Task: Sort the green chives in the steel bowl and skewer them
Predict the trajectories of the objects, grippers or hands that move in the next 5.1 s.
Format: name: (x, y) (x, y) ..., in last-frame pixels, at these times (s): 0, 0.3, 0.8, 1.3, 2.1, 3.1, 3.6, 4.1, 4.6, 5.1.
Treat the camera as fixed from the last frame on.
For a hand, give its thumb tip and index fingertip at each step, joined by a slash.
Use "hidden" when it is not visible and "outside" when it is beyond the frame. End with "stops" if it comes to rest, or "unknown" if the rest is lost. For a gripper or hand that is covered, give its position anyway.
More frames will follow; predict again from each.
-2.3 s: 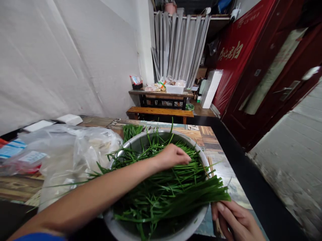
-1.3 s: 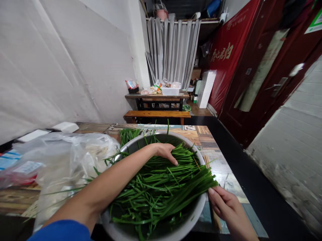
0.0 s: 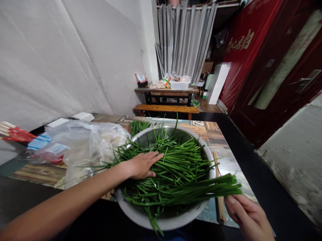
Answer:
bunch of green chives on a bamboo skewer: (202, 190) (202, 190) (198, 188) (192, 184) (191, 184) (193, 183) (194, 182) (196, 186) (196, 187) (196, 185)
left hand: (155, 176)/(164, 155) (158, 160)/(170, 146) (182, 157)/(184, 157) (186, 152)/(188, 152) (192, 147)/(193, 149) (194, 150)/(195, 150) (196, 156)/(199, 155) (186, 153)/(188, 152) (187, 158)/(188, 159) (195, 151)/(198, 150)
right hand: (226, 198)/(224, 205) (225, 200)/(223, 208) (220, 192)/(220, 205) (213, 180)/(216, 194) (209, 178)/(211, 189) (210, 179)/(214, 191) (211, 180)/(213, 190) (215, 186)/(213, 191) (215, 188)/(212, 191) (214, 185)/(217, 197)

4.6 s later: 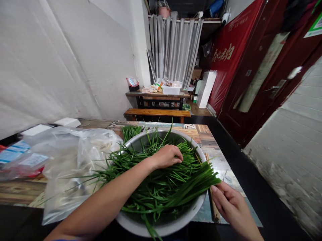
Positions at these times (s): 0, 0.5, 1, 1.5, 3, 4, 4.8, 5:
left hand: (182, 161)/(183, 161) (190, 153)/(192, 152) (190, 155)/(193, 152) (182, 149)/(185, 148) (188, 154)/(191, 150) stops
right hand: (210, 187)/(207, 190) (209, 184)/(212, 195) (209, 183)/(211, 194) (211, 187)/(207, 190) (207, 182)/(207, 189) (206, 183)/(210, 193) stops

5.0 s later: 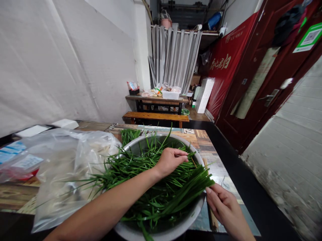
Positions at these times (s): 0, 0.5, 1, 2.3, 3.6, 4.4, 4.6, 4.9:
left hand: (188, 158)/(189, 156) (188, 159)/(190, 157) (186, 158)/(191, 157) (187, 156)/(189, 154) (185, 157)/(189, 156) (183, 153)/(184, 155) (189, 155)/(191, 156) (189, 155)/(191, 155)
right hand: (206, 188)/(210, 200) (205, 189)/(210, 202) (208, 189)/(206, 195) (206, 186)/(205, 193) (207, 190)/(203, 194) (210, 194)/(210, 203) (207, 189)/(207, 198) (207, 187)/(204, 191)

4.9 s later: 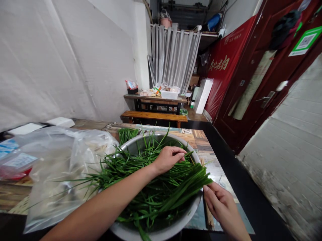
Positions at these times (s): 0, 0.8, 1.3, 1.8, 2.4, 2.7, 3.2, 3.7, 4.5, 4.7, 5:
bunch of green chives on a bamboo skewer: (186, 188) (186, 188) (186, 189) (186, 188) (189, 195) (189, 195) (189, 189) (188, 188) stops
left hand: (186, 155)/(188, 155) (186, 158)/(189, 156) (186, 157)/(189, 155) (187, 160)/(189, 158) (176, 158)/(178, 156) (174, 155)/(175, 155) (186, 157)/(190, 152) (188, 156)/(189, 155) (188, 157)/(189, 156) (188, 158)/(190, 157) (192, 166)/(194, 163)
right hand: (203, 186)/(200, 190) (203, 186)/(200, 190) (203, 187)/(200, 191) (202, 187)/(199, 190) (208, 202)/(208, 210) (207, 200)/(208, 209) (206, 187)/(205, 196) (204, 187)/(202, 191) (203, 186)/(203, 193) (204, 186)/(203, 193) (203, 185)/(201, 190)

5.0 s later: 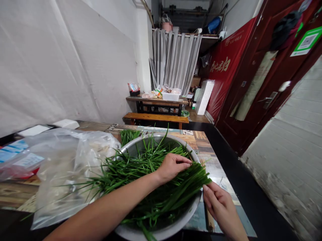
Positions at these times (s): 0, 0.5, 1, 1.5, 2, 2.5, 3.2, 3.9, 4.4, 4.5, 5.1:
bunch of green chives on a bamboo skewer: (186, 187) (189, 194) (186, 188) (184, 186) (184, 186) (183, 186) (183, 186) (186, 191) (192, 193) (192, 192) (188, 185)
left hand: (191, 166)/(193, 163) (175, 157)/(176, 155) (180, 154)/(183, 153) (184, 156)/(187, 154) (184, 156)/(187, 152) (184, 157)/(187, 154) (184, 157)/(187, 154) (177, 153)/(181, 151) (175, 159)/(178, 159) (177, 159)/(178, 159) (176, 149)/(178, 149)
right hand: (202, 185)/(200, 190) (208, 200)/(209, 213) (203, 186)/(203, 193) (200, 183)/(202, 191) (200, 183)/(202, 192) (200, 183)/(206, 195) (199, 183)/(207, 195) (204, 193)/(206, 205) (213, 203)/(213, 210) (212, 201)/(213, 210) (205, 182)/(209, 194)

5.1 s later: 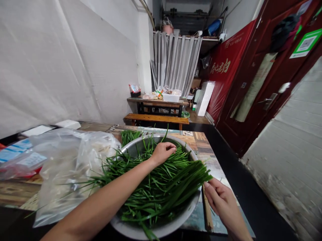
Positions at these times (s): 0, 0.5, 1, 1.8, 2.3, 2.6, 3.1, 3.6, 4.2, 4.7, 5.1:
bunch of green chives on a bamboo skewer: (186, 184) (185, 181) (185, 181) (187, 186) (184, 184) (181, 183) (177, 181) (184, 189) (180, 186) (179, 186) (180, 189)
left hand: (176, 149)/(177, 149) (185, 153)/(187, 153) (186, 154)/(187, 152) (179, 151)/(181, 151) (171, 169)/(177, 170) (144, 159)/(155, 154) (176, 201)/(179, 195) (179, 159)/(178, 158) (184, 156)/(185, 155) (184, 158)/(185, 156) (179, 154)/(182, 154)
right hand: (203, 181)/(207, 193) (200, 178)/(202, 187) (200, 179)/(201, 187) (206, 190)/(204, 193) unknown

